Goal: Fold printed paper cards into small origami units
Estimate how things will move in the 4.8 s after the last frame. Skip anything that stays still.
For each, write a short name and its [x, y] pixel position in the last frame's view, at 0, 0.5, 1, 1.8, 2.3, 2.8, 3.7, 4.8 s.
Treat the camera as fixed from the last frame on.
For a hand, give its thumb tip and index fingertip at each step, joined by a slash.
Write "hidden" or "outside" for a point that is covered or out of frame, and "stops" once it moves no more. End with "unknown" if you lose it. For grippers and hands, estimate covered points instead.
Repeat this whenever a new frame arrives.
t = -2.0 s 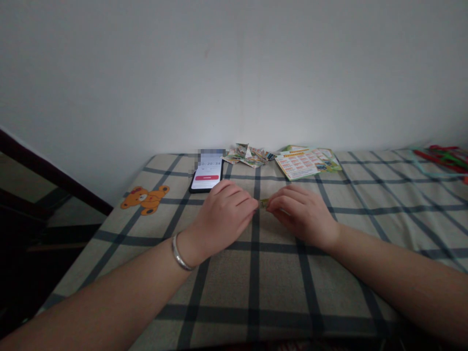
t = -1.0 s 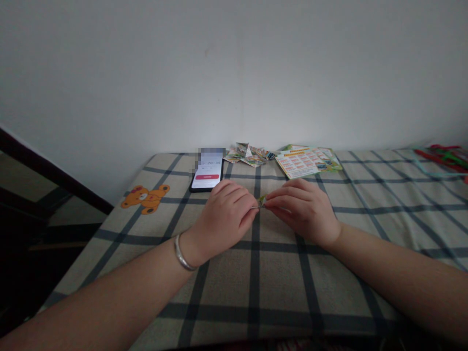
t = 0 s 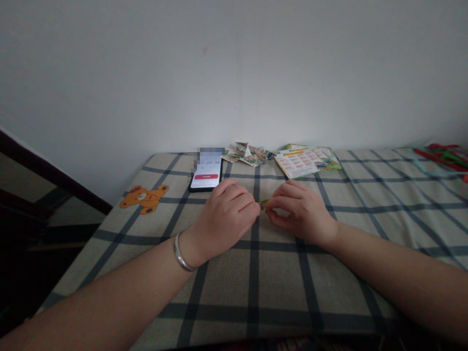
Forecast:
folded printed paper card: [263, 204] [262, 207] [263, 207] [261, 208] [260, 205] [256, 202] [256, 194] [255, 201]
left hand: [258, 211]/[255, 215] [260, 213]/[256, 217] [259, 211]/[256, 216] [257, 214]/[254, 217] [252, 210]/[254, 208] [249, 208]/[251, 204] [243, 204]/[252, 188] [256, 211]/[258, 210]
right hand: [269, 210]/[268, 212] [267, 212]/[266, 214] [270, 210]/[269, 212] [266, 212]/[266, 213] [270, 209]/[270, 210] [271, 207]/[262, 203] [275, 200]/[273, 198] [264, 220]/[262, 211]

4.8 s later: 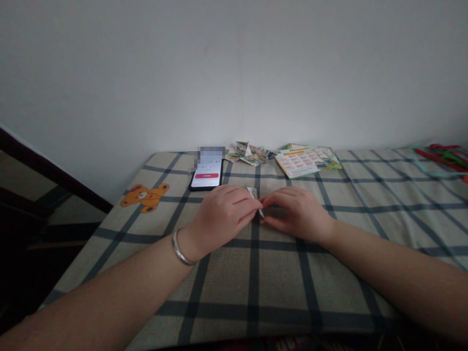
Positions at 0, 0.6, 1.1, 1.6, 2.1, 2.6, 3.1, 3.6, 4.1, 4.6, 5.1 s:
right hand: [264, 218]/[263, 210] [267, 217]/[264, 211] [270, 211]/[269, 207] [271, 206]/[271, 204] [273, 207]/[271, 205] [270, 208]/[268, 205] [270, 206]/[270, 208] [269, 209]/[269, 209] [268, 208]/[265, 208] [268, 207]/[266, 207] [268, 208]/[269, 209]

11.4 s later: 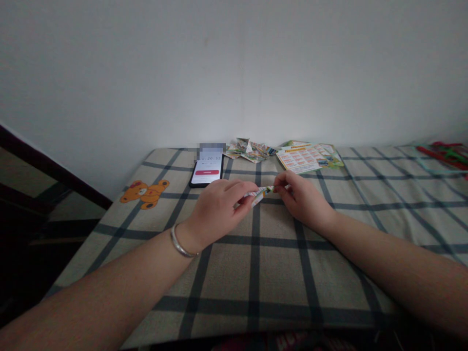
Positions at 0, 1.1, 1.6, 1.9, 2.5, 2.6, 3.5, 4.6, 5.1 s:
folded printed paper card: [259, 194] [261, 197] [261, 199] [259, 203] [262, 202] [262, 203] [262, 206] stops
left hand: [250, 197]/[257, 192] [249, 196]/[253, 194] [247, 198]/[248, 201] [260, 207]/[253, 205] [256, 203]/[255, 205] [256, 203]/[256, 205] [256, 206]/[256, 207] [258, 206]/[258, 209] [257, 207]/[257, 211]
right hand: [278, 189]/[276, 189] [280, 199]/[267, 200] [272, 206]/[267, 201] [270, 204]/[268, 205] [272, 204]/[269, 206] [272, 205]/[270, 207] [266, 209]/[264, 208] [268, 212]/[266, 212] [270, 213]/[267, 211]

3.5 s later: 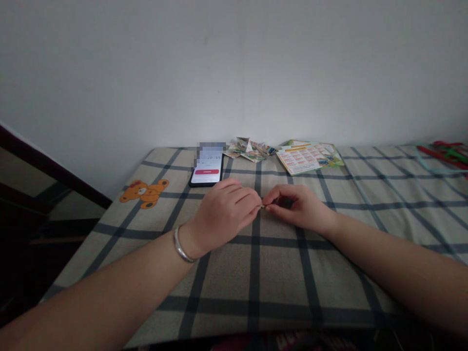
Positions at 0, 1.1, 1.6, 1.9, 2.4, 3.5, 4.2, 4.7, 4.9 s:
left hand: [257, 206]/[257, 207] [258, 206]/[258, 209] [258, 207]/[258, 211] [257, 205]/[257, 210] [257, 202]/[257, 207] [248, 192]/[258, 184] [252, 197]/[258, 193] [262, 214]/[259, 190] [260, 210]/[259, 190]
right hand: [266, 209]/[265, 208] [269, 212]/[267, 211] [270, 213]/[268, 211] [272, 211]/[269, 210] [275, 209]/[271, 208] [270, 195]/[276, 190] [265, 201]/[269, 198] [264, 201]/[265, 195] [264, 205]/[265, 196]

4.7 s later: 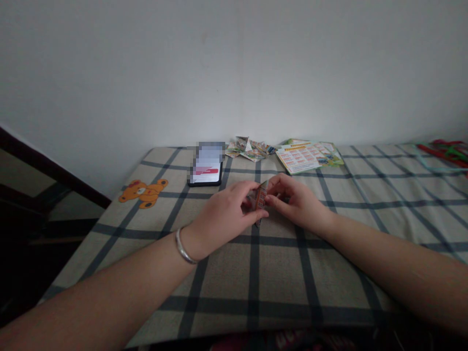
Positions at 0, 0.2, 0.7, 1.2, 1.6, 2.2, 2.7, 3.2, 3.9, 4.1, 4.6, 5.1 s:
left hand: [263, 213]/[259, 190] [260, 209]/[260, 189] [259, 207]/[259, 186] [256, 201]/[261, 185] [256, 201]/[263, 187] [256, 207]/[265, 196] [253, 209]/[262, 201] [254, 208]/[257, 197] [256, 213]/[255, 202] [255, 214]/[253, 205] [251, 201]/[251, 195] [247, 202]/[248, 202]
right hand: [264, 200]/[266, 195] [264, 205]/[266, 195] [267, 201]/[267, 194] [268, 199]/[266, 194] [268, 197]/[268, 193] [270, 200]/[264, 196] [269, 207]/[264, 206] [268, 211]/[264, 212] [266, 210]/[262, 209] [268, 210]/[265, 210] [269, 204]/[267, 204] [268, 208]/[264, 209]

